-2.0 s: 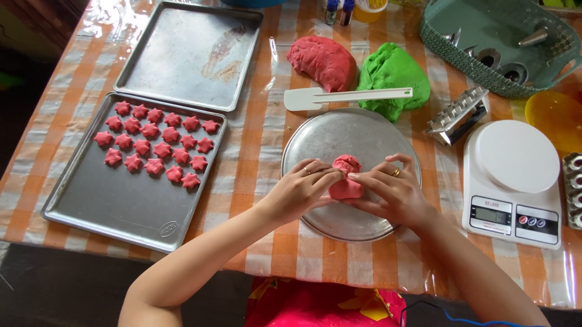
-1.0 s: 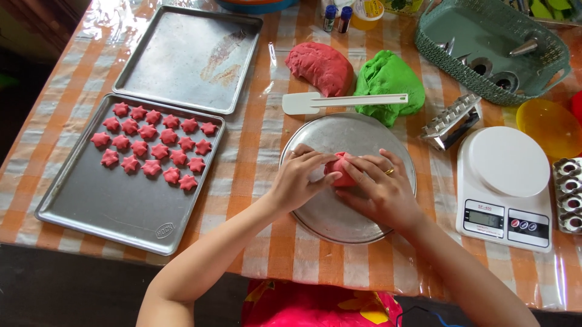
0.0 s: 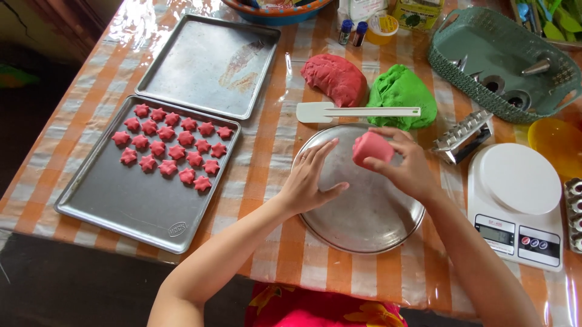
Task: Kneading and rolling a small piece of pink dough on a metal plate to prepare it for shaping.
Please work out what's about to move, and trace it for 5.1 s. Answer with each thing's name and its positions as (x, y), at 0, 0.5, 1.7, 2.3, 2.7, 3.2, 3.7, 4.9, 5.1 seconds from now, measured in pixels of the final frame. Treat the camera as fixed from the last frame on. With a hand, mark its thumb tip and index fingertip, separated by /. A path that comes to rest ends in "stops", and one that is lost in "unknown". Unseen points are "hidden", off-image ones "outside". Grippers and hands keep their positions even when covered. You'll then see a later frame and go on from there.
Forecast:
small ball of pink dough: (372, 150) (352, 195) (356, 196) (356, 195) (357, 196) (355, 195) (351, 185) (354, 196) (354, 196)
left hand: (346, 186)/(336, 138) (353, 215)/(357, 174) (349, 189)/(351, 189) (349, 203)/(348, 188) (350, 198)/(347, 191) (353, 217)/(355, 170) (358, 206)/(354, 164) (360, 198)/(361, 193) (358, 216)/(360, 175)
right hand: (363, 160)/(370, 154) (365, 208)/(369, 171) (367, 196)/(361, 191) (381, 194)/(377, 160) (406, 181)/(403, 158) (366, 200)/(365, 194) (399, 184)/(393, 163) (363, 204)/(363, 191) (365, 209)/(371, 183)

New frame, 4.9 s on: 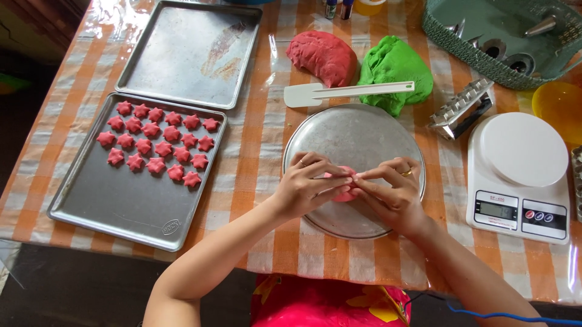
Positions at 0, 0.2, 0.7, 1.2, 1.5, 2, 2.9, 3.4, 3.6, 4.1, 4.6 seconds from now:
small ball of pink dough: (343, 184) (343, 184) (344, 188) (348, 195) (352, 196) (350, 194) (350, 194) (352, 194) (352, 190) (356, 190) (357, 188)
left hand: (349, 186)/(349, 181) (347, 205)/(347, 162) (349, 203)/(353, 174) (353, 219)/(357, 174) (347, 203)/(348, 189) (348, 210)/(346, 181) (341, 215)/(332, 182) (341, 216)/(345, 174) (347, 211)/(347, 169) (352, 209)/(353, 174) (354, 192)/(355, 175)
right hand: (353, 192)/(352, 179) (356, 196)/(360, 169) (360, 190)/(360, 187) (366, 192)/(365, 178) (361, 208)/(364, 180) (364, 188)/(358, 178) (367, 195)/(370, 181) (357, 215)/(356, 162) (357, 213)/(363, 159) (354, 216)/(358, 171) (364, 203)/(365, 168)

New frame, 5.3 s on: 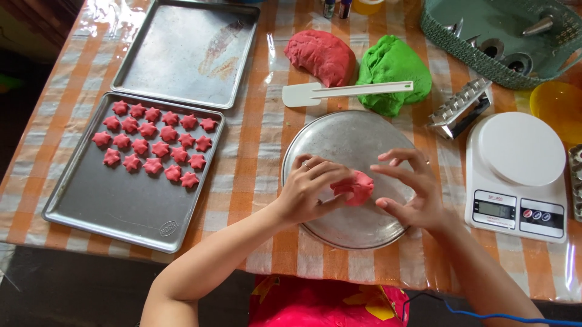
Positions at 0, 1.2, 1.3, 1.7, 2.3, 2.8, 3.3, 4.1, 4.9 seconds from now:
left hand: (355, 194)/(354, 175) (347, 186)/(354, 175) (350, 194)/(355, 182) (346, 195)/(350, 171) (341, 189)/(343, 164) (340, 206)/(341, 168) (349, 199)/(351, 173) (346, 188)/(342, 183) (331, 167)/(342, 166)
right hand: (374, 202)/(372, 168) (364, 191)/(357, 181) (364, 196)/(360, 181) (363, 189)/(363, 185) (370, 196)/(366, 189) (353, 206)/(358, 172) (355, 208)/(360, 179) (360, 196)/(365, 174) (376, 188)/(377, 156)

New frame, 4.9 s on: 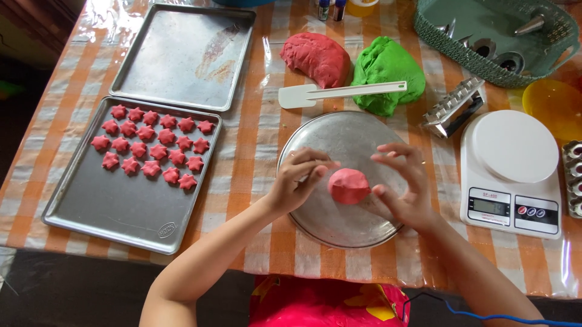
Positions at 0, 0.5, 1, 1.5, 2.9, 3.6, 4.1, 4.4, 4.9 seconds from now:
small ball of pink dough: (348, 186) (350, 187) (346, 186) (347, 186) (351, 198) (351, 199) (353, 196) (349, 198) (342, 184)
left hand: (326, 167)/(338, 166) (343, 193)/(345, 179) (344, 192)/(343, 167) (347, 203)/(339, 158) (356, 214)/(351, 160) (354, 216)/(353, 164) (353, 214)/(352, 162) (355, 216)/(348, 167) (350, 204)/(348, 165)
right hand: (371, 187)/(372, 155) (388, 182)/(367, 153) (388, 183)/(358, 167) (351, 199)/(360, 159) (361, 189)/(360, 192) (354, 201)/(352, 198) (338, 205)/(342, 199) (374, 212)/(373, 176) (350, 198)/(355, 181)

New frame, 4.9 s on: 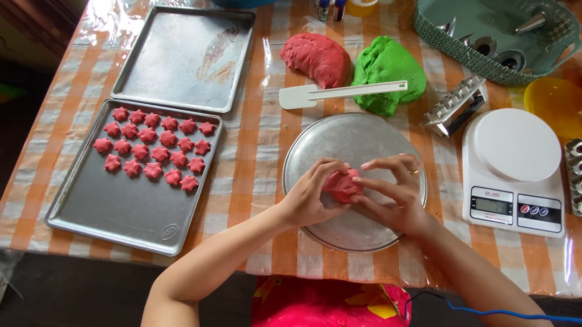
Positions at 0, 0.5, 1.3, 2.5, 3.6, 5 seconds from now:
small ball of pink dough: (343, 185) (345, 190) (344, 189) (347, 191) (350, 185) (353, 176)
left hand: (351, 205)/(349, 166) (351, 209)/(352, 173) (342, 175)/(350, 170) (353, 204)/(350, 181) (351, 204)/(344, 174) (338, 188)/(333, 164)
right hand: (350, 199)/(355, 182) (353, 180)/(352, 181) (349, 181)/(352, 175) (351, 198)/(352, 190) (358, 206)/(350, 185) (376, 170)/(363, 159)

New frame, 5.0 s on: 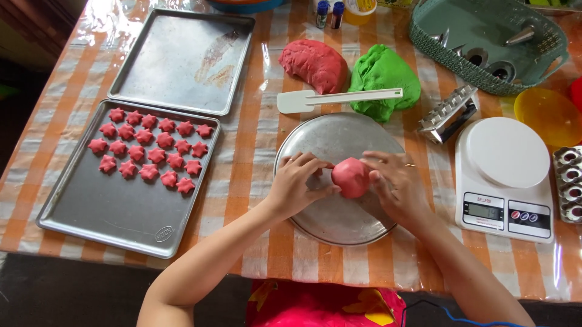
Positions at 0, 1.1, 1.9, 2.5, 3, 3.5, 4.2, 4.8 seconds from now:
small ball of pink dough: (350, 178) hidden (336, 170) (321, 154) (314, 178) hidden hidden (300, 173)
left hand: (335, 190)/(331, 166) (355, 186)/(356, 173) (360, 204)/(369, 172) (361, 167)/(360, 142) (325, 193)/(327, 175) (351, 196)/(346, 177) (349, 165)/(347, 152) (311, 179)/(303, 149)
right hand: (373, 172)/(360, 161) (409, 139)/(391, 122) (403, 139)/(391, 128) (394, 141)/(390, 125) (388, 144)/(383, 129) (386, 145)/(381, 130) (382, 146)/(373, 139) (380, 148)/(371, 142)

